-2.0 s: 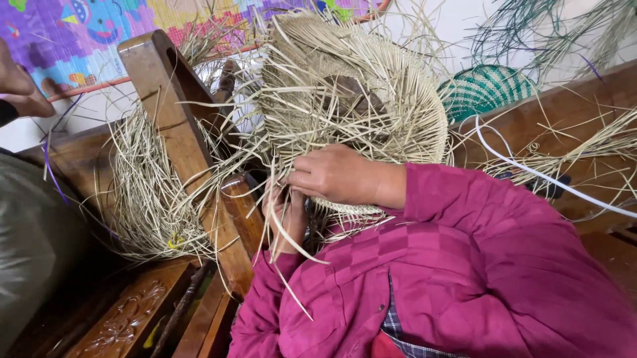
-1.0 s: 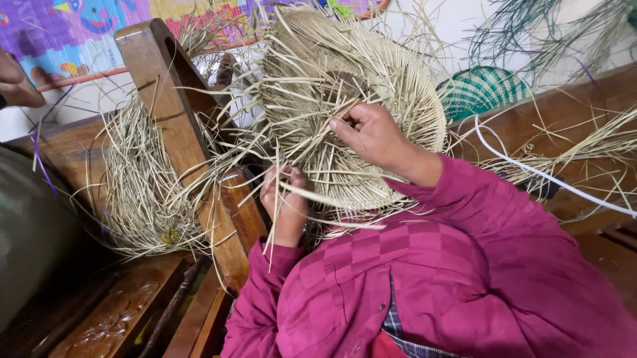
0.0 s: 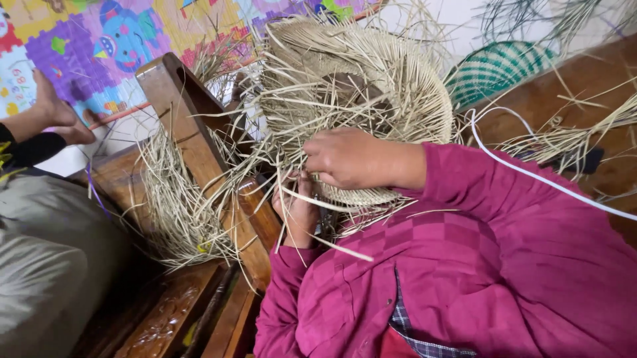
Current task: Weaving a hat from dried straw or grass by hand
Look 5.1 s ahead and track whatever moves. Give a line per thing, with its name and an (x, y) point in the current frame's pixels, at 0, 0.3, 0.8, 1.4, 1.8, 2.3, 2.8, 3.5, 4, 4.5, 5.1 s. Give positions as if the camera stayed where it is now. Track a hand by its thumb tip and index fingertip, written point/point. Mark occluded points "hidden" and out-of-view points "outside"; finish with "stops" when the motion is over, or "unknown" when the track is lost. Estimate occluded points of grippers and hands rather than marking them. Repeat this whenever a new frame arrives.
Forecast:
left hand: (312, 174)/(306, 176) (311, 178)/(305, 176) (318, 175)/(308, 175) (314, 176)/(305, 171) (304, 173)/(304, 175) (310, 174)/(307, 174) (317, 180)/(312, 179) (309, 178)/(308, 182) (308, 187)/(310, 187) (301, 190)/(305, 187) (304, 192)/(310, 193)
right hand: (322, 170)/(316, 167) (298, 165)/(304, 164) (297, 168)/(305, 165) (307, 178)/(303, 172) (337, 178)/(344, 178) (369, 155)/(380, 163) (315, 187)/(314, 181) (317, 199)/(310, 198) (341, 228)/(319, 235) (325, 181)/(314, 188) (311, 190)/(317, 186)

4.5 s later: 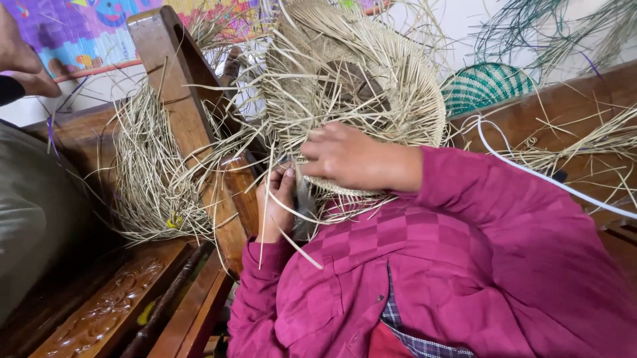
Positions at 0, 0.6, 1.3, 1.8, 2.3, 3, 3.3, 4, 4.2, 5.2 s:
right hand: (318, 161)/(305, 167) (302, 170)/(308, 166) (323, 73)/(330, 80) (269, 141)/(275, 142) (292, 160)/(289, 142) (296, 165)/(298, 165) (294, 165)/(292, 166) (324, 164)/(321, 157) (316, 164)/(318, 162) (302, 165)/(292, 162)

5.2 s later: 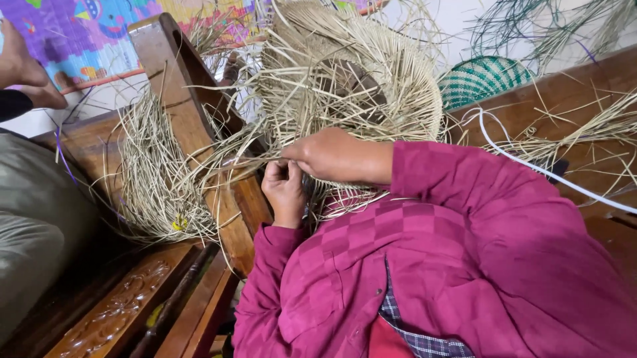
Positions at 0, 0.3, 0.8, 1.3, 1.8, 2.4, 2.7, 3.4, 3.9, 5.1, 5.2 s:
partly woven straw hat: (346, 93) (347, 95) (348, 92) (350, 91) (350, 92) (347, 93) (347, 93) (349, 91) (346, 93) (347, 104) (338, 104)
left hand: (296, 161)/(297, 165) (295, 161)/(294, 163) (295, 160)/(295, 163) (297, 159)/(296, 163) (297, 160)/(295, 160) (288, 155)/(290, 162) (289, 151)/(292, 158) (299, 164)/(294, 149) (295, 154)/(297, 158) (293, 158)/(297, 154) (292, 162)/(292, 157)
right hand: (300, 158)/(289, 156) (294, 150)/(289, 152) (293, 159)/(292, 157) (301, 154)/(300, 158) (285, 162)/(285, 158) (308, 168)/(310, 171) (303, 147)/(307, 146) (279, 169)/(282, 170) (300, 147)/(289, 148) (293, 154)/(303, 153) (293, 159)/(301, 156)

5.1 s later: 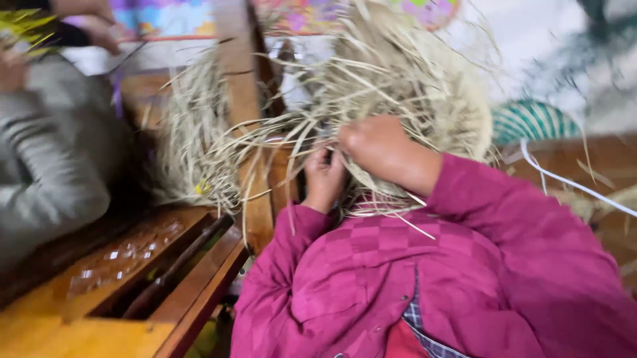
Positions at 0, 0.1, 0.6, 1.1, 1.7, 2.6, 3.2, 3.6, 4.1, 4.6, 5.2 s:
partly woven straw hat: (408, 104) (399, 103) (393, 102) (404, 94) (414, 93) stops
right hand: (343, 143)/(352, 144) (341, 147)/(349, 146) (340, 149)/(345, 143) (343, 153)/(342, 148) (339, 142)/(336, 143) (351, 128)/(339, 125) (336, 134)/(343, 134) (343, 144)/(334, 136) (338, 130)/(341, 130) (341, 128)/(346, 124) (331, 135)/(342, 136)

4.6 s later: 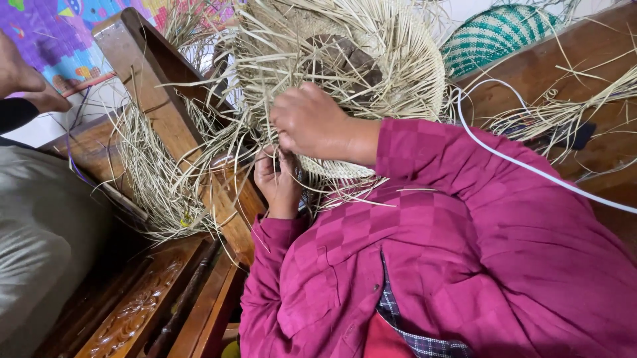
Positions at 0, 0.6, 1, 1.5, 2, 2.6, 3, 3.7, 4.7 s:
right hand: (282, 130)/(286, 124) (270, 144)/(283, 140) (278, 145)/(284, 139) (268, 147)/(277, 138) (278, 140)/(272, 141) (279, 149)/(284, 145) (287, 142)/(282, 136) (318, 46)/(317, 27) (279, 140)/(285, 141)

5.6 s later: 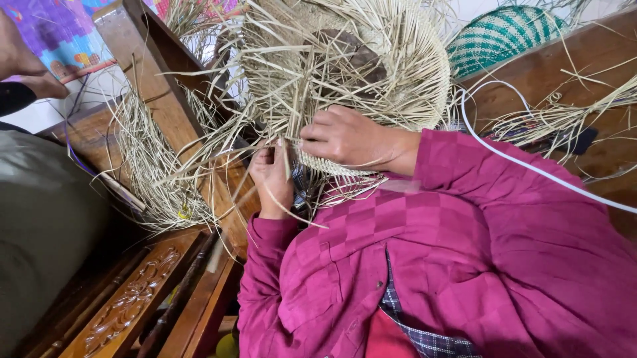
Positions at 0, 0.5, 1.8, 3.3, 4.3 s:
right hand: (311, 146)/(300, 144) (293, 148)/(289, 142) (292, 138)/(292, 134) (292, 153)/(300, 145) (283, 120)/(298, 132)

